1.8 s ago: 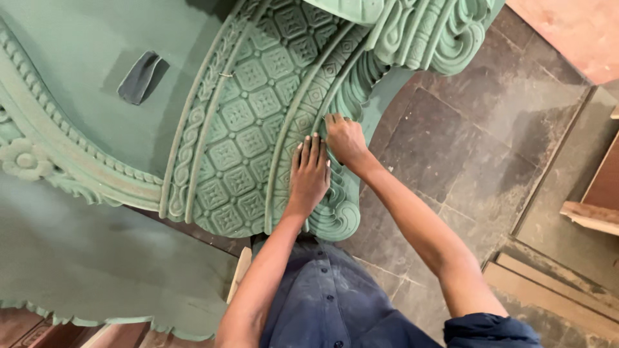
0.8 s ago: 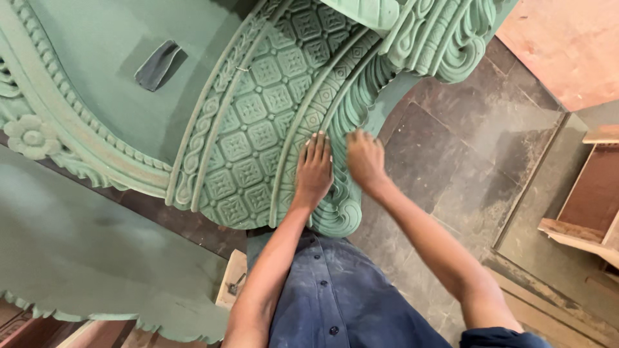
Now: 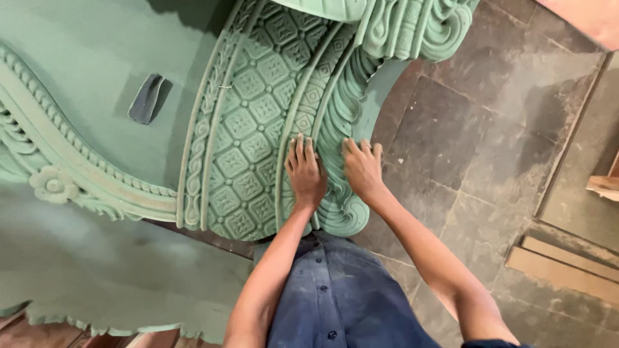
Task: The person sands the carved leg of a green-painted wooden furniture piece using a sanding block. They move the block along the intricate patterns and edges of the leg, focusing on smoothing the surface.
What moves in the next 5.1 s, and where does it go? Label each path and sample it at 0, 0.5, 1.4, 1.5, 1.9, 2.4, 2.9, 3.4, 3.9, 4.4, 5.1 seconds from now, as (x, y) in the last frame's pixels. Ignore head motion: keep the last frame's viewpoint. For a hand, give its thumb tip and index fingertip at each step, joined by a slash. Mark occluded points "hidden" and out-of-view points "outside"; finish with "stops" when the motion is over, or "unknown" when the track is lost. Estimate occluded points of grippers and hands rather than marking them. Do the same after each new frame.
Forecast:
left hand: (315, 155)/(308, 138) (315, 155)/(308, 139) (318, 154)/(310, 136) (320, 155)/(315, 136) (327, 164)/(327, 146) (325, 164)/(327, 145) (324, 161)/(325, 142) stops
right hand: (347, 153)/(344, 142) (332, 130)/(340, 131) (338, 140)/(337, 137) (350, 152)/(351, 149) (355, 127)/(355, 124) (333, 116)/(335, 101) (332, 117)/(333, 103) (337, 130)/(338, 112) (348, 108)/(357, 106) (334, 92)/(344, 86) (356, 88)/(356, 78)

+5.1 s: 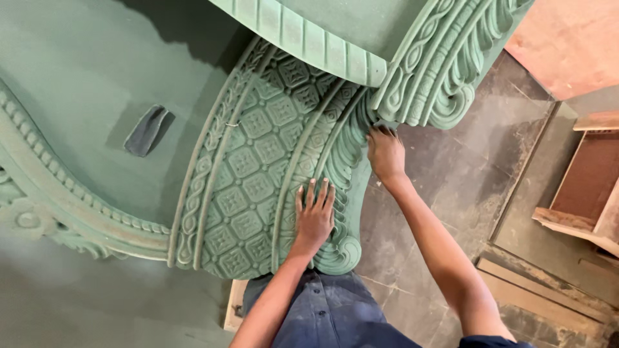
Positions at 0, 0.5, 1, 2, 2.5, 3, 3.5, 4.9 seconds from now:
dark gray folded sandpaper piece: (383, 130) (373, 129) (369, 135) (375, 123) (372, 135) (348, 148) (362, 122) (365, 156)
left hand: (329, 205)/(331, 186) (327, 205)/(331, 186) (329, 204)/(328, 187) (331, 203)/(331, 186) (330, 201)/(330, 184) (346, 176)/(343, 156) (347, 178)/(346, 158) (368, 179)/(357, 153)
right hand: (366, 137)/(366, 128) (369, 157)/(352, 137) (377, 160)/(350, 149) (366, 154)/(351, 151) (361, 155)/(349, 149) (354, 153)/(349, 151) (363, 145)/(351, 133) (368, 151)/(361, 148)

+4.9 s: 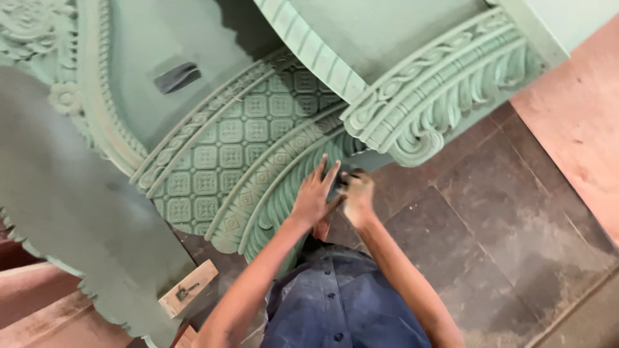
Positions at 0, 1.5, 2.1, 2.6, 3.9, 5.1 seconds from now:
dark gray folded sandpaper piece: (347, 179) (366, 197) (361, 216) (367, 204) (359, 189) (353, 176)
left hand: (337, 196)/(336, 165) (341, 177)/(336, 148) (348, 166)/(337, 138) (347, 181)/(342, 153) (339, 182)/(350, 160) (323, 170)/(321, 154)
right hand: (351, 175)/(347, 170) (365, 195)/(359, 194) (362, 204)/(356, 203) (364, 200)/(359, 199) (357, 188)/(351, 187) (348, 156)/(358, 151)

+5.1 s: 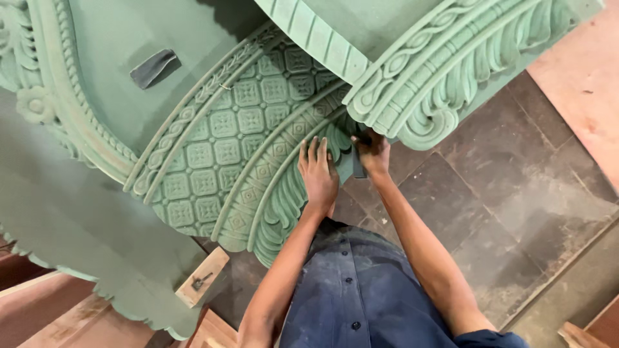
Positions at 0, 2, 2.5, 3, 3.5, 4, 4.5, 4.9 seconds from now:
dark gray folded sandpaper piece: (360, 157) (376, 130) (365, 133) (378, 148) (383, 138) (376, 136) (368, 133) (366, 129)
left hand: (328, 155)/(325, 138) (338, 163)/(342, 134) (341, 162)/(344, 134) (339, 176)/(344, 152) (333, 186)/(336, 162) stops
right hand: (353, 136)/(363, 130) (387, 107)/(377, 101) (360, 124)/(369, 119) (363, 132)/(374, 126) (365, 127)/(370, 120) (358, 147)/(348, 133) (363, 161)/(342, 140) (359, 163)/(340, 143)

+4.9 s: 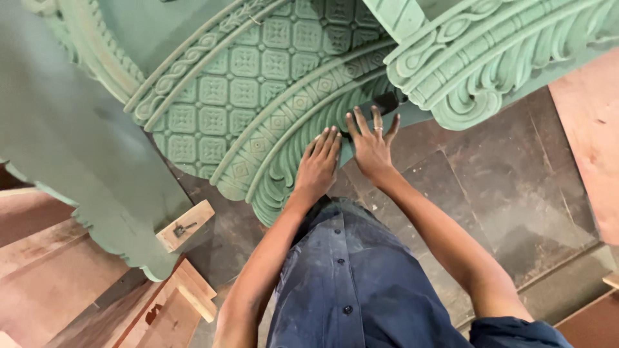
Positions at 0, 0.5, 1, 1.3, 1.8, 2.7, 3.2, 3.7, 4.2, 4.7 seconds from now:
dark gray folded sandpaper piece: (377, 107) (372, 115) (367, 104) (366, 113) (369, 124) (385, 95) (387, 112) (386, 104) (390, 108) (394, 113)
left hand: (334, 156)/(337, 133) (330, 151)/(330, 129) (330, 151)/(329, 130) (330, 151)/(329, 130) (330, 152)/(329, 130) (352, 145)/(353, 119) (355, 137)/(359, 112) stops
right hand: (362, 142)/(348, 116) (355, 147)/(346, 116) (357, 148)/(346, 113) (354, 147)/(345, 112) (356, 146)/(346, 114) (372, 121)/(365, 91) (376, 128)/(381, 98) (367, 104)/(378, 85) (368, 95)/(379, 82) (376, 120)/(381, 96)

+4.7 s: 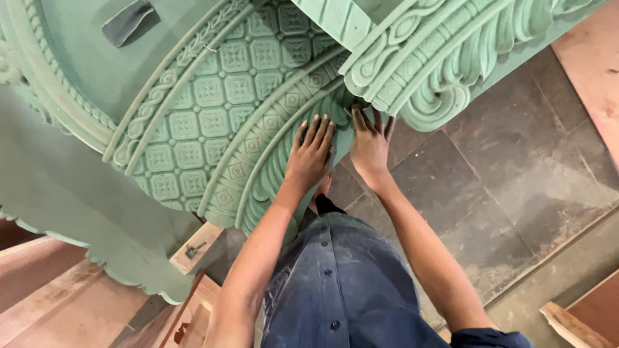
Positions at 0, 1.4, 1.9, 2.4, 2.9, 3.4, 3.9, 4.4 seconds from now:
dark gray folded sandpaper piece: (368, 115) hidden (373, 112) (364, 100) (370, 106) (375, 104) hidden hidden
left hand: (329, 147)/(330, 122) (327, 145)/(329, 121) (329, 145)/(330, 120) (329, 146)/(332, 122) (331, 144)/(332, 117) (329, 145)/(331, 118) (337, 137)/(345, 108) (332, 134)/(338, 103)
right hand: (352, 125)/(352, 100) (368, 119)/(366, 99) (354, 115)/(361, 89) (350, 108)/(358, 84) (359, 118)/(362, 90) (363, 123)/(364, 92) (354, 123)/(351, 98) (351, 122)/(349, 95)

